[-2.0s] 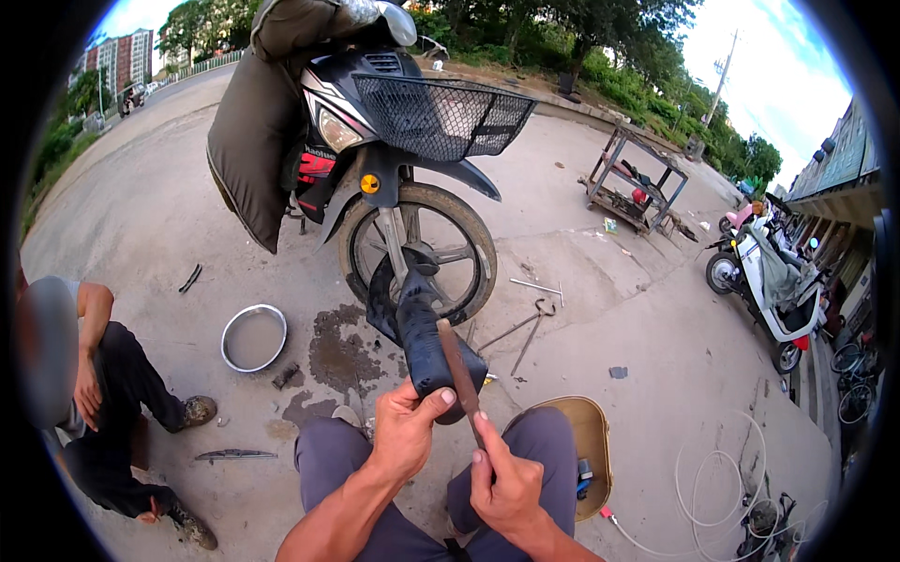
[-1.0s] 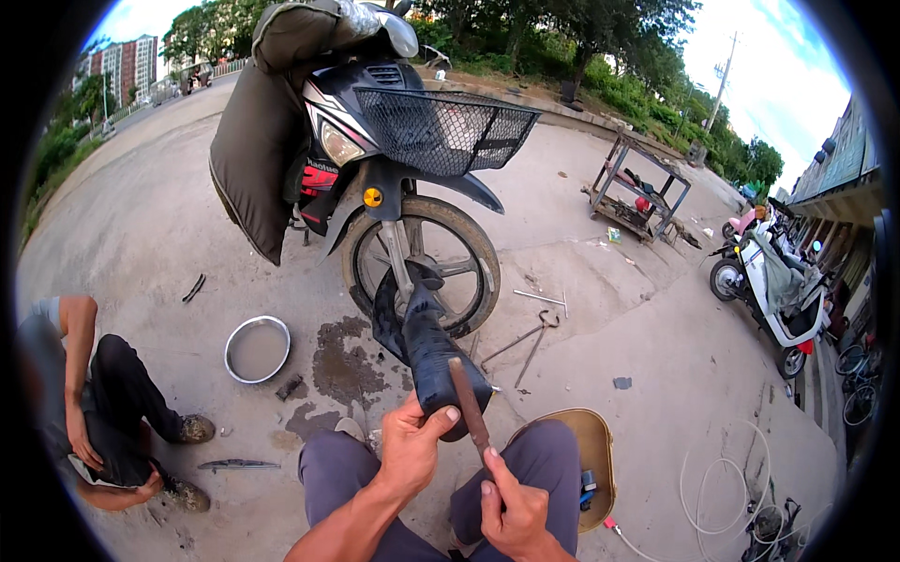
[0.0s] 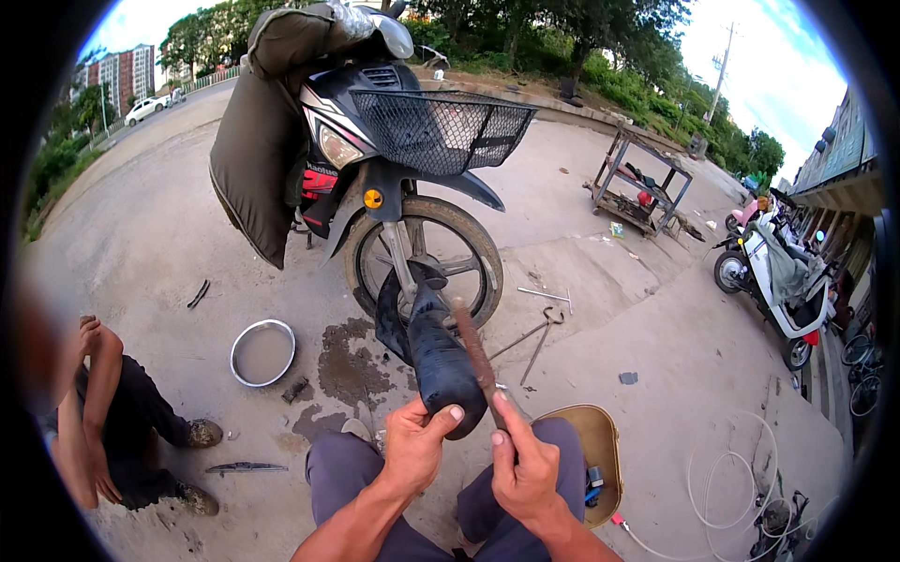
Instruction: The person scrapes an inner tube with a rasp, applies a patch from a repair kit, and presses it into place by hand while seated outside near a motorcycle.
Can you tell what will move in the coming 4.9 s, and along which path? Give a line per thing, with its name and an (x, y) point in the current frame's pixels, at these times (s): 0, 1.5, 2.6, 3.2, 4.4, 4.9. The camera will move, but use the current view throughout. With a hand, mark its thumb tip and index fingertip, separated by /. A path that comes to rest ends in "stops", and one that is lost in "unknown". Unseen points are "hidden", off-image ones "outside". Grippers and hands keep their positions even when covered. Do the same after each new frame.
rusty metal rasp: (478, 361) (464, 378) (480, 401) (496, 389) (475, 423) (527, 342)
left hand: (458, 411)/(462, 397) (456, 411)/(465, 399) (461, 415)/(470, 399) (450, 411)/(458, 394) (444, 415)/(452, 400) (435, 415)/(445, 395)
right hand: (497, 443)/(502, 408) (495, 454)/(494, 420) (499, 469)/(500, 439) (503, 463)/(504, 430) (495, 477)/(491, 450) (515, 400)/(513, 390)

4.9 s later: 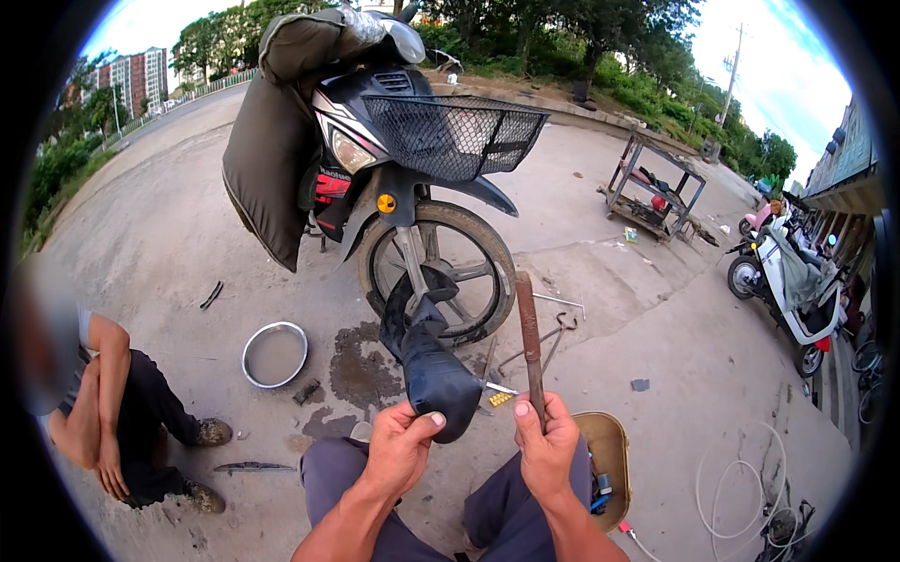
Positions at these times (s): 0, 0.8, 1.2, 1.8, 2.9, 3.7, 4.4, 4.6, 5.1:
rusty metal rasp: (532, 348) (511, 333) (517, 334) (478, 456) (466, 404) (467, 407) (469, 394) (487, 442) (478, 414)
left hand: (439, 421)/(449, 401) (442, 436)/(442, 409) (453, 433)/(450, 413) (457, 431)/(460, 417) (460, 421)/(465, 408) (456, 418)/(461, 405) (459, 418)/(463, 407) stops
right hand: (519, 406)/(517, 396) (474, 386)/(490, 386) (476, 392)/(497, 391) (495, 503)/(509, 474) (489, 470)/(490, 437) (486, 472)/(488, 440) (487, 465)/(489, 432) (497, 490)/(498, 462) (494, 477)/(498, 446)

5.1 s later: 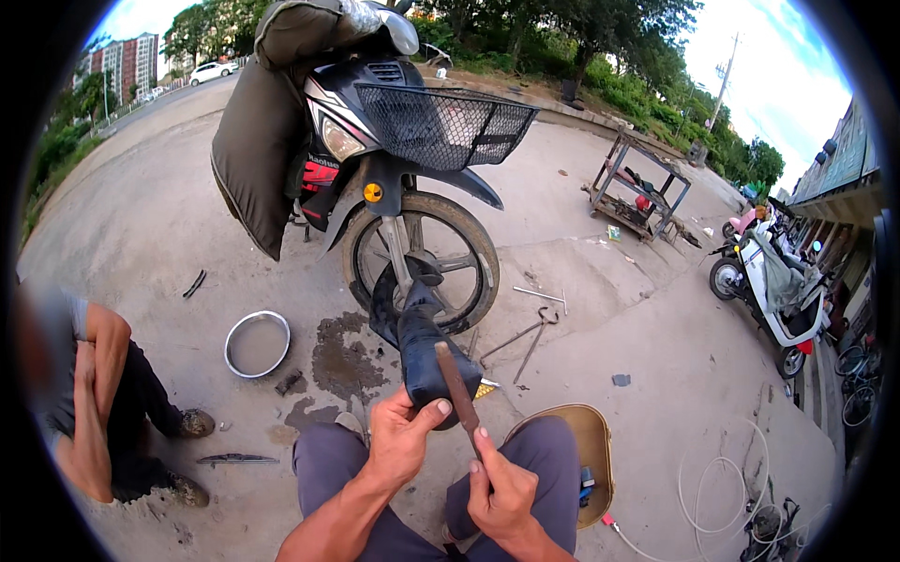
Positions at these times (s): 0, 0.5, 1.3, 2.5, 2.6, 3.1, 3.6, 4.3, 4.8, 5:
rusty metal rasp: (463, 402) (460, 371) (454, 372) (450, 383) (465, 416) (466, 406) (480, 338) (456, 373) (441, 376) (467, 415)
black rubber inner tube: (422, 351) (420, 353) (415, 352) (415, 354) (424, 349) (424, 353) (408, 353) (391, 352) (411, 349) (424, 349)
left hand: (449, 405)/(453, 391) (443, 407)/(446, 394) (440, 406)/(443, 395) (444, 413)/(447, 396) (445, 412)/(448, 396) (449, 412)/(452, 396) (425, 407)/(428, 389) (406, 401)/(410, 384) (437, 401)/(438, 387) (449, 403)/(452, 388)
right hand: (479, 466)/(484, 434) (481, 445)/(484, 412) (472, 448)/(477, 410) (473, 457)/(474, 422) (479, 473)/(480, 441) (480, 467)/(484, 434) (481, 387)/(482, 374) (467, 429)/(478, 397) (466, 448)/(465, 414) (483, 466)/(481, 436)

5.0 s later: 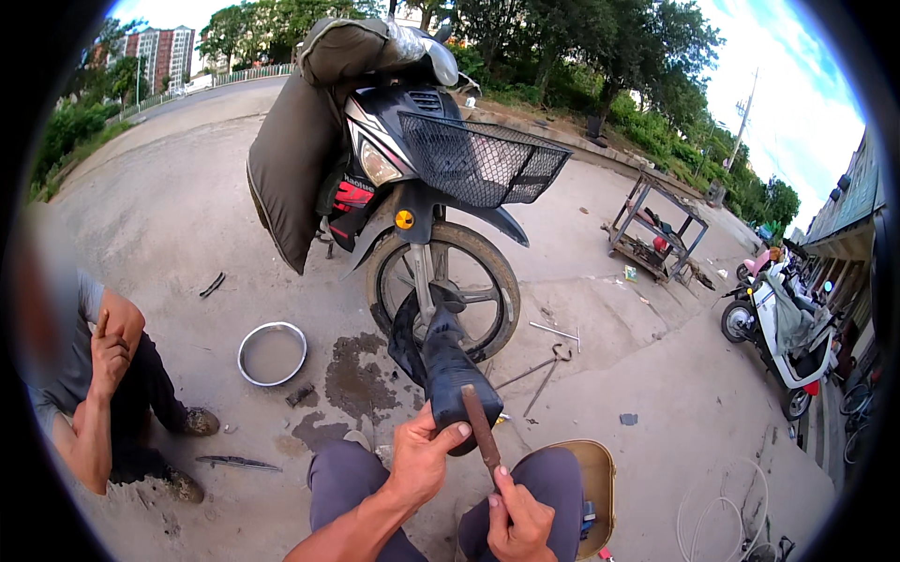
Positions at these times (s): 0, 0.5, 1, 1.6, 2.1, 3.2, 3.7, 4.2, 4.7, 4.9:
rusty metal rasp: (484, 437) (472, 417) (462, 397) (482, 425) (468, 394) (487, 420) (462, 430) (473, 431) (464, 399) (475, 444)
black rubber inner tube: (447, 372) (438, 373) (436, 372) (442, 370) (434, 374) (428, 372) (429, 369) (437, 374) stops
left hand: (468, 425)/(471, 411) (463, 427)/(468, 413) (459, 426)/(462, 408) (465, 424)/(468, 409) (458, 427)/(459, 408) (445, 418)/(447, 404) (446, 426)/(449, 409) (457, 428)/(461, 414) stops
right hand: (495, 486)/(497, 457) (489, 481)/(490, 452) (482, 470)/(482, 437) (492, 484)/(498, 455) (492, 462)/(494, 429) (498, 478)/(506, 450) (479, 489)/(476, 461) (485, 490)/(487, 459) (483, 472)/(484, 439) (483, 493)/(486, 463)

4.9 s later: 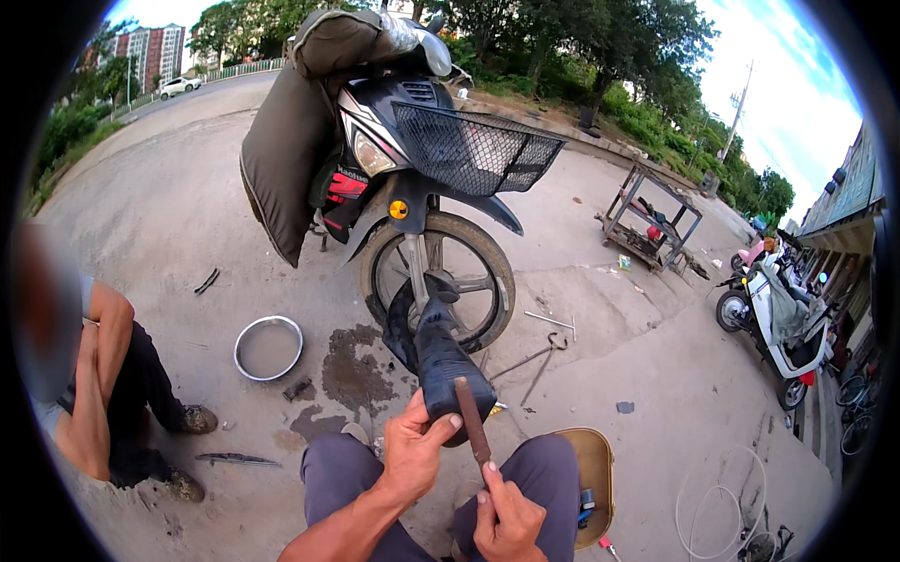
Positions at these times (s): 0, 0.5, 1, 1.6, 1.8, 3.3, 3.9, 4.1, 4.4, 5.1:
rusty metal rasp: (475, 433) (477, 403) (464, 387) (485, 422) (464, 396) (463, 383) (470, 416) (467, 385) (456, 390) (469, 415)
right hand: (485, 482)/(487, 451) (490, 465)/(492, 434) (483, 458)/(484, 426) (500, 475)/(503, 447) (485, 462)/(483, 432) (487, 451)/(489, 421) (483, 470)/(484, 443) (483, 452)/(486, 422) (474, 458)/(473, 427) (483, 471)/(483, 443)

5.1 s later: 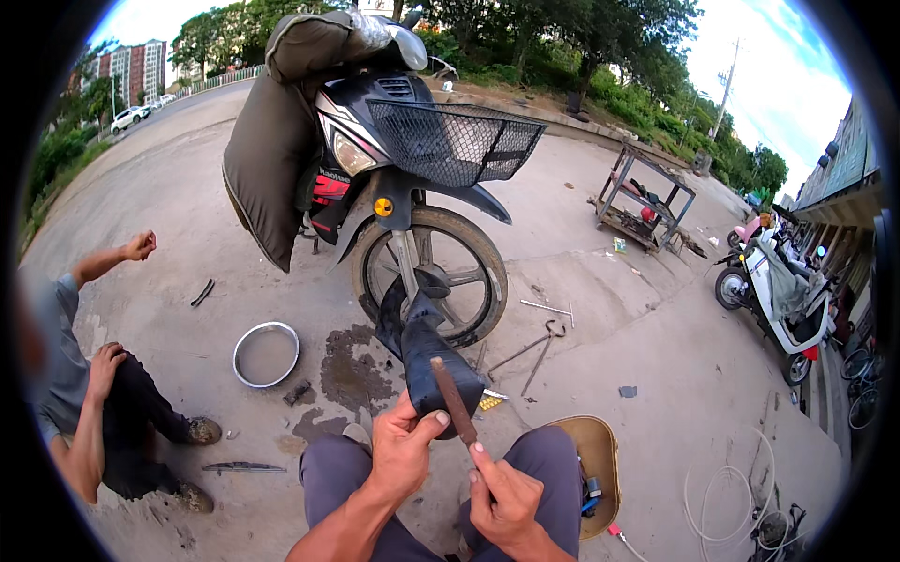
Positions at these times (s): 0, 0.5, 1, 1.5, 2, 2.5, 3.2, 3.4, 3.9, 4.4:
rusty metal rasp: (460, 416) (441, 381) (452, 412) (470, 428) (453, 403) (439, 389) (454, 406) (457, 415) (463, 426) (447, 390)
right hand: (477, 471)/(474, 444) (472, 446)/(469, 415) (478, 472)/(473, 446) (492, 477)/(492, 452) (477, 462)/(474, 434) (468, 455)/(463, 426) (477, 465)/(474, 436) (477, 474)/(474, 448) (485, 477)/(485, 451) (472, 459)/(473, 427)

